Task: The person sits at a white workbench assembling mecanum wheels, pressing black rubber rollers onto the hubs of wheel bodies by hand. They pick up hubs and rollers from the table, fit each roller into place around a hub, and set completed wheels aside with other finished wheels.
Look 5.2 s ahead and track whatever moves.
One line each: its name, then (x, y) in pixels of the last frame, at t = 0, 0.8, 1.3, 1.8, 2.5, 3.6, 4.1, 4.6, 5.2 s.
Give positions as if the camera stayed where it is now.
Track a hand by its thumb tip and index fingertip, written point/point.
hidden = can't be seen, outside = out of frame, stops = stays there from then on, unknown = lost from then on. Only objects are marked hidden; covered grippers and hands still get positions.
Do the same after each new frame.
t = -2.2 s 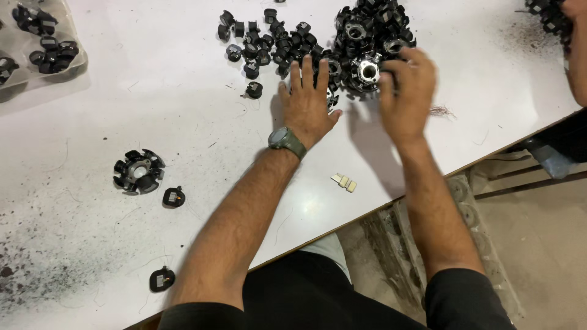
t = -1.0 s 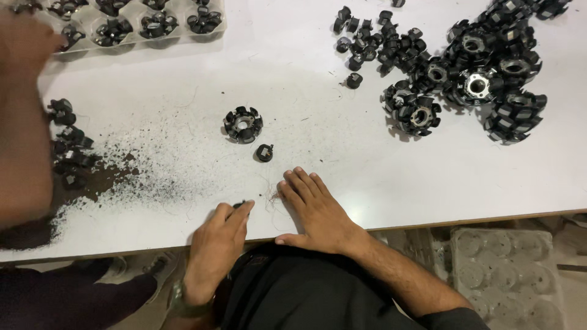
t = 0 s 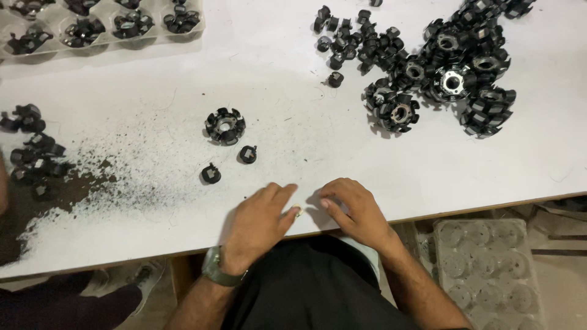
small blade with taped handle: (297, 212) (313, 195) (332, 182) (330, 190) (326, 194) (322, 212) (321, 211) (321, 211) (329, 207)
black spoked wheel hub: (225, 126) (233, 128) (297, 194) (305, 207) (311, 210) (301, 209) stops
left hand: (295, 211)/(291, 187) (218, 153)/(248, 107) (308, 210)/(295, 169) (323, 217)/(291, 192) (305, 209)/(311, 197) (302, 209)/(300, 201) (304, 206)/(300, 203) (302, 209)/(299, 207) (275, 204)/(265, 194)
right hand: (321, 205)/(319, 199) (317, 200)/(319, 193) (336, 195)/(335, 185) (336, 206)/(331, 197) (316, 215)/(325, 197) (314, 215)/(315, 204) (313, 212)/(317, 205) (313, 212)/(315, 204) (320, 208)/(324, 201)

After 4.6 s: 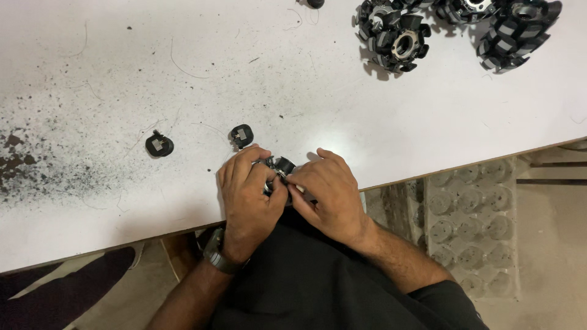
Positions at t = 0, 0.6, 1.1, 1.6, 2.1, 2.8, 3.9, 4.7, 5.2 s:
small blade with taped handle: (299, 188) (310, 181) (300, 182) (298, 179) (295, 187) hidden (285, 156) (295, 190) (289, 198)
black spoked wheel hub: (277, 178) (274, 182) (275, 182) (272, 182) (278, 186) (277, 181) (329, 114) stops
small black roller: (241, 136) (241, 136) (241, 136) (241, 136) (241, 136) (241, 136) (269, 168) (275, 176) (274, 177)
left hand: (278, 180)/(274, 179) (243, 178)/(228, 167) (263, 173)/(258, 168) (265, 180)/(264, 172) (266, 178)/(265, 168) (264, 184)/(263, 183) (262, 188)/(272, 167) (267, 189)/(263, 182) (267, 187)/(266, 183)
right hand: (290, 187)/(291, 179) (299, 180)/(303, 173) (291, 181)/(295, 175) (289, 179)/(293, 173) (286, 188)/(288, 181) (282, 189)/(284, 180) (275, 184)/(280, 164) (293, 196)/(293, 188) (283, 199)/(282, 192)

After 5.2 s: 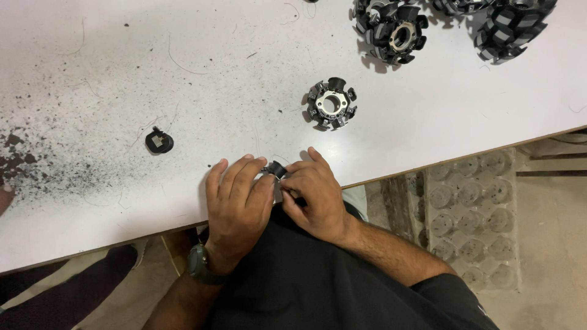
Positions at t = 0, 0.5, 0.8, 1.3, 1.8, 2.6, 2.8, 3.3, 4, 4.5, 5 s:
small blade with taped handle: (291, 192) (292, 193) (292, 193) (293, 192) (292, 192) (295, 174) (295, 169) (297, 157) (294, 159) (293, 161) (290, 161)
left hand: (269, 181)/(267, 177) (267, 185)/(266, 185) (266, 180)/(264, 177) (263, 181)/(262, 181) (269, 179)/(266, 177) (266, 184)/(268, 178) (260, 183)/(253, 172) (245, 178)/(249, 164) (234, 169)/(236, 168) (274, 177)/(274, 171) (267, 186)/(267, 177)
right hand: (285, 192)/(284, 185) (282, 192)/(283, 186) (284, 192)/(284, 185) (284, 192)/(285, 184) (284, 192)/(285, 185) (283, 194)/(280, 189) (292, 191)/(283, 184) (280, 185)/(287, 165) (278, 188)/(285, 168) stops

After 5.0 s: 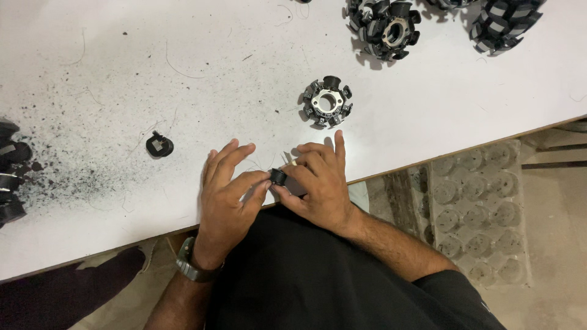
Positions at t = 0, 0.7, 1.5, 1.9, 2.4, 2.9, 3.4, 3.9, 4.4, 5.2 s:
small blade with taped handle: (289, 159) (286, 161) (296, 197) (290, 178) (283, 153) (279, 157) (280, 187) hidden hidden hidden
small black roller: (277, 177) (275, 177) (279, 176) (303, 139) (302, 132) stops
small black roller: (160, 145) (160, 145) (160, 145) (163, 143) (253, 167) (273, 178) (267, 178) stops
left hand: (267, 185)/(266, 176) (263, 179)/(262, 172) (271, 182)/(267, 181) (195, 153)/(166, 141) (264, 172)/(244, 163) (260, 189)/(265, 172) (260, 189)/(256, 185) (262, 190)/(259, 188) (262, 187)/(259, 185) (257, 189)/(254, 184)
right hand: (276, 189)/(285, 170) (276, 190)/(285, 171) (286, 194)/(286, 188) (307, 159)/(304, 151) (272, 194)/(277, 166) (271, 191)/(276, 168) (280, 198)/(278, 188) (278, 198)/(279, 193) (279, 196)/(280, 191) (280, 198)/(272, 193)

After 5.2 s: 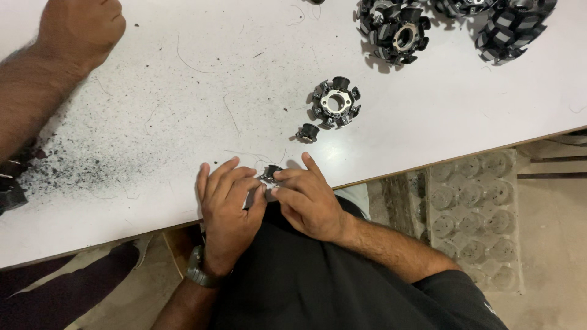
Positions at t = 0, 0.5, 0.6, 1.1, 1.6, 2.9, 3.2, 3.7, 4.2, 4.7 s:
small blade with taped handle: hidden hidden (284, 159) (286, 159) (282, 161) hidden (371, 135) (333, 121) (425, 104) hidden
black spoked wheel hub: (336, 102) (336, 102) (336, 102) (336, 102) (336, 102) (336, 102) (336, 102) (332, 100) (355, 66) (395, 19)
small black roller: (308, 133) (308, 133) (308, 133) (308, 133) (308, 133) (308, 133) (308, 133) (287, 53) outside outside
small black roller: (271, 174) (272, 178) (274, 178) (269, 177) (269, 182) (285, 171) outside stops
stack of black wheel hubs: (394, 31) (394, 31) (394, 31) (394, 31) (394, 31) (394, 31) (394, 31) (394, 31) (394, 31) (416, 55)
left hand: (261, 188)/(259, 183) (265, 182)/(265, 176) (266, 183)/(266, 176) (265, 188)/(264, 187) (265, 189)/(265, 185) (276, 185)/(272, 180) (313, 177)/(293, 130) (300, 79)/(286, 38) (369, 95)/(364, 41) (417, 27)/(395, 7)
right hand: (283, 198)/(276, 192) (276, 189)/(278, 167) (278, 192)/(280, 169) (278, 190)/(280, 169) (277, 193)/(279, 172) (293, 194)/(291, 186) (367, 143)/(381, 126) (338, 135)/(335, 121) (426, 116)/(423, 111) (386, 85)/(450, 36)

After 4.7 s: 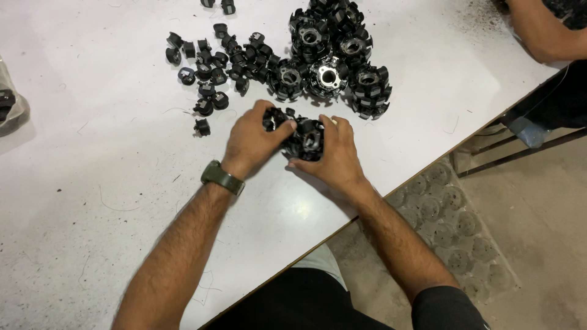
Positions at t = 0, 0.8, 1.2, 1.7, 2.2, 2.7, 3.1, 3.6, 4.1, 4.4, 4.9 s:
small blade with taped handle: hidden hidden hidden hidden (384, 64) (161, 143) outside (134, 257) (173, 250) (174, 260) (174, 258)
stack of black wheel hubs: (307, 139) (307, 137) (332, 111) (399, 62) (417, 34) (417, 34) hidden hidden hidden hidden hidden
pile of black wheel hubs: (334, 57) (334, 57) (334, 45) outside (305, 5) stops
bunch of black rollers: outside outside outside outside outside outside outside outside outside (9, 225) outside
left hand: (293, 126)/(275, 113) (307, 77)/(297, 41) (341, 74)/(306, 30) (395, 42)/outside (287, 206)/(285, 177) (168, 319)/(153, 296) outside outside (22, 251)/outside (59, 224)/outside outside
right hand: (295, 167)/(326, 119) (301, 159)/(324, 114) (322, 132)/(350, 94) (379, 75)/(419, 48) (385, 54)/(377, 46) (185, 191)/(155, 139) outside (160, 284)/(139, 249) (199, 270)/(183, 244) (194, 283)/(179, 252) (192, 284)/(177, 251)

